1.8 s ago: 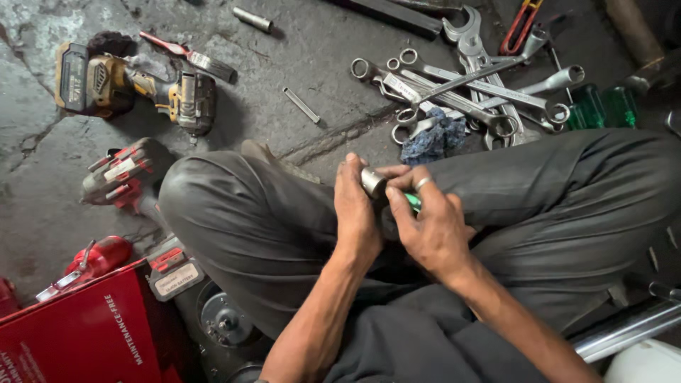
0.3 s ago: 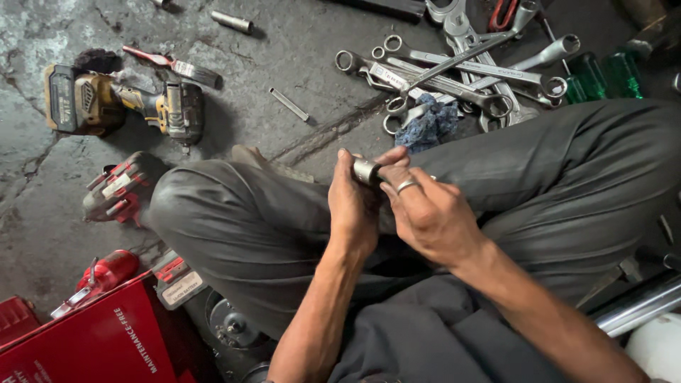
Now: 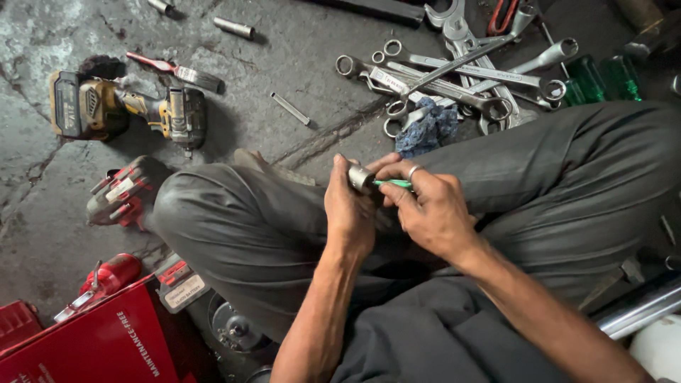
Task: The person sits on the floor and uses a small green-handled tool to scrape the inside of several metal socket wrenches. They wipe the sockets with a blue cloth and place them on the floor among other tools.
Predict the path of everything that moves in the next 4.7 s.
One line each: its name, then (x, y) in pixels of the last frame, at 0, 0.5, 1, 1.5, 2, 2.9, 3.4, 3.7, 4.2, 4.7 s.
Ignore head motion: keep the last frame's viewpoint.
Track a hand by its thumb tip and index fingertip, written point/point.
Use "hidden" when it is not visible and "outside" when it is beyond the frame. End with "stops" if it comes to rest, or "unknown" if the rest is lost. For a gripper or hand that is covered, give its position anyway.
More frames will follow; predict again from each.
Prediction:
silver metal socket: (361, 179) (366, 169) (348, 173) (362, 170) (384, 161) (382, 161) (380, 170) (382, 175) (385, 173) (384, 170)
small green-handled screwdriver: (396, 184) (400, 193) (406, 182) (411, 172) (417, 171) (428, 171) (407, 189) (407, 190) (399, 184) (389, 177)
left hand: (334, 157)/(359, 162) (340, 156)/(368, 156) (326, 156)/(353, 155) (328, 159)/(357, 152) (354, 147)/(370, 144) (348, 145)/(369, 144) (354, 146)/(376, 150) (357, 150)/(381, 154) (362, 147)/(382, 154) (355, 150)/(388, 155)
right hand: (384, 185)/(379, 172) (385, 184)/(386, 168) (372, 193)/(364, 176) (389, 174)/(380, 168) (410, 174)/(403, 164) (422, 173)/(418, 161) (405, 190)/(400, 175) (412, 193)/(405, 180) (395, 196)/(386, 183) (400, 189)/(394, 175)

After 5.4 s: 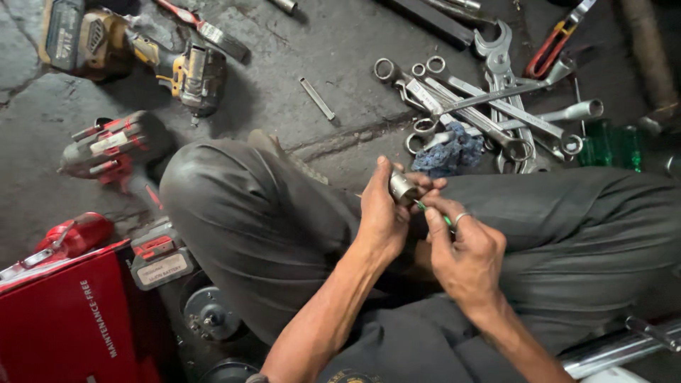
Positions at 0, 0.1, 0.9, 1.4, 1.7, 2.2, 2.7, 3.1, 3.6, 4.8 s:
silver metal socket: (402, 187) (399, 185) (396, 180) (386, 184) (387, 181) (400, 171) (394, 178) (387, 171) (379, 179) hidden
small green-handled screwdriver: (434, 214) (435, 212) (430, 202) (418, 192) (411, 186) (430, 182) (440, 196) (447, 196) (436, 206) hidden
left hand: (380, 157)/(403, 167) (378, 159)/(406, 167) (372, 161)/(405, 168) (374, 161)/(398, 172) (372, 160)/(401, 170) (373, 157)/(425, 165) (363, 158)/(386, 158) (355, 151)/(391, 163) (370, 148)/(370, 158) outside
right hand: (430, 208)/(431, 197) (432, 208)/(425, 200) (431, 202)/(433, 186) (416, 207)/(411, 190) (419, 202)/(421, 183) (435, 189)/(440, 178) (436, 184)/(436, 174) (441, 188)/(444, 174) (425, 197)/(426, 182) outside

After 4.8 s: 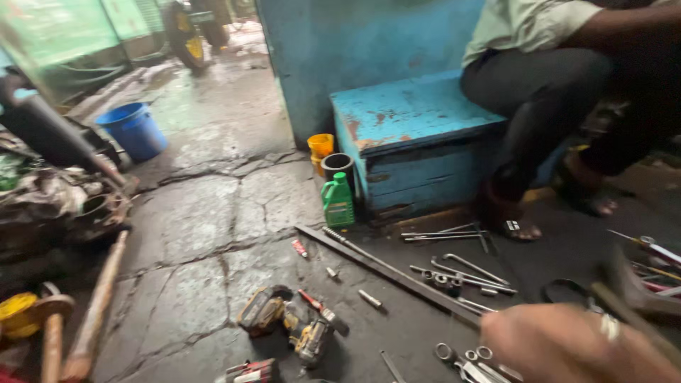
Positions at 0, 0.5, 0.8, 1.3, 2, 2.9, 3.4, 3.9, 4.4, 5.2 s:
silver metal socket: hidden (410, 374) (385, 338) (403, 362) (380, 357) (404, 357) (419, 375) (420, 377) outside outside
small green-handled screwdriver: hidden (472, 261) (451, 370) outside (477, 376) (464, 377) outside (436, 382) outside outside
left hand: (356, 250)/(371, 260) (354, 272)/(372, 280) (368, 305)/(387, 310) (434, 358)/(421, 348) (407, 348)/(405, 336) (430, 355)/(421, 329) (434, 364)/(430, 352) (427, 378)/(428, 362) (429, 376)/(426, 360) outside/(444, 371)
right hand: (516, 306)/(511, 293) (499, 340)/(497, 324) (433, 359)/(429, 346) outside (472, 372)/(472, 360) outside/(453, 357) outside/(438, 374) outside/(435, 371) outside/(440, 380) outside

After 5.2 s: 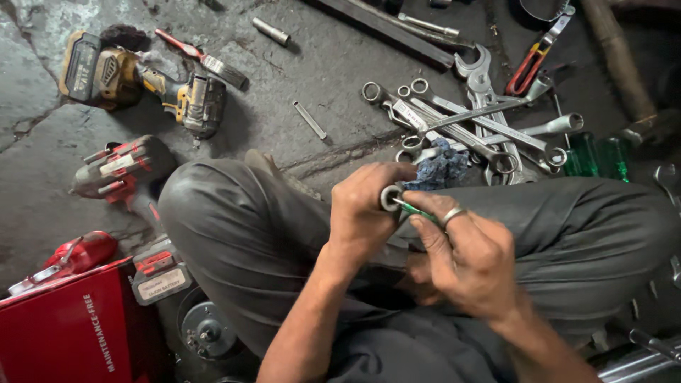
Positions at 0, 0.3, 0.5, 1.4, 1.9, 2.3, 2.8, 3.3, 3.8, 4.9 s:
silver metal socket: (392, 198) (397, 204) (385, 198) (380, 200) (361, 202) (360, 203) (368, 204) (391, 213) (395, 211) (395, 206)
small green-handled screwdriver: (415, 212) (423, 214) (430, 214) (407, 209) (395, 215) (398, 219) (443, 228) (430, 228) hidden (407, 215)
left hand: (411, 190)/(409, 169) (417, 202)/(429, 179) (414, 200)/(424, 177) (416, 199)/(423, 172) (405, 199)/(411, 179) (407, 195)/(413, 182) (404, 195)/(416, 169) (388, 198)/(401, 168) (384, 190)/(389, 175) (394, 200)/(397, 181)
right hand: (416, 219)/(413, 196) (429, 223)/(428, 199) (435, 223)/(433, 202) (415, 222)/(411, 201) (400, 220)/(397, 199) (400, 227)/(401, 204) (448, 231)/(441, 213) (440, 237)/(438, 213) (428, 255)/(410, 216) (438, 251)/(419, 218)

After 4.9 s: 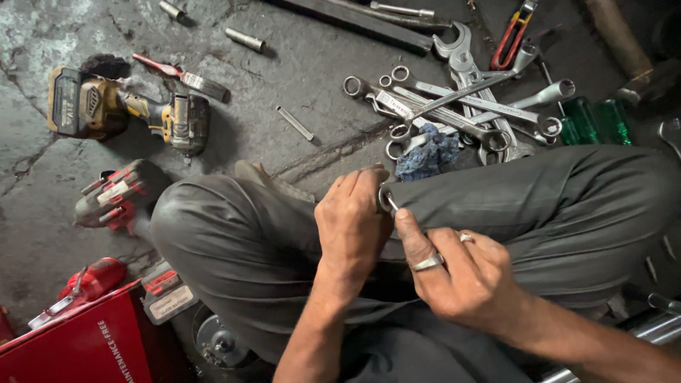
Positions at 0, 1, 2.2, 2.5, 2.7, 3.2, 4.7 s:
silver metal socket: (386, 198) (390, 210) (395, 214) (405, 223) (399, 218) (403, 222) (396, 221)
small green-handled screwdriver: (395, 207) (438, 229) (449, 237) (459, 232) (453, 246) (410, 223) hidden
left hand: (385, 192)/(384, 173) (388, 209)/(393, 195) (413, 229)/(417, 214) (423, 237)/(425, 225) (421, 237)/(431, 227) (422, 232)/(423, 210) (391, 221)/(400, 203)
right hand: (431, 240)/(406, 210) (423, 254)/(413, 215) (460, 250)/(426, 217) (474, 249)/(439, 216) (471, 261)/(434, 226) (458, 249)/(422, 214) (420, 234)/(411, 216)

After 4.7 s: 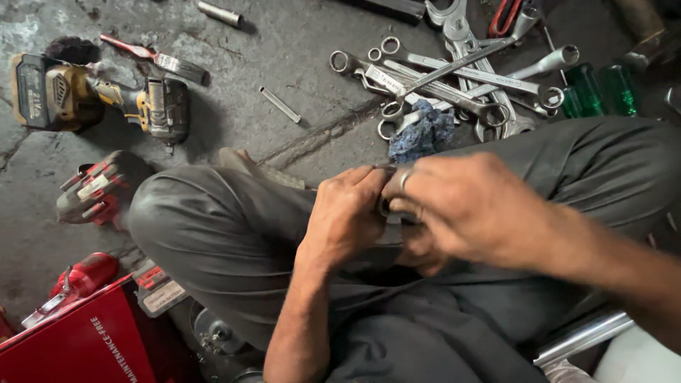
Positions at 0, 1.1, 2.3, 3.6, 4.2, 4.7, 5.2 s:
silver metal socket: (384, 205) (348, 190) (344, 184) (321, 182) (319, 177) (323, 181) (325, 182)
small green-handled screwdriver: hidden (370, 203) (365, 193) (390, 225) (352, 199) (345, 194) (356, 194)
left hand: (380, 206)/(388, 187) (302, 149)/(359, 131) (296, 152)/(360, 127) (278, 151)/(350, 115) (284, 151)/(345, 122) (285, 151)/(349, 124) (289, 153)/(349, 129)
right hand: (408, 219)/(398, 200) (384, 212)/(371, 192) (379, 210)/(372, 188) (393, 238)/(387, 207) (363, 214)/(364, 194) (359, 205)/(350, 183) (355, 203)/(351, 182)

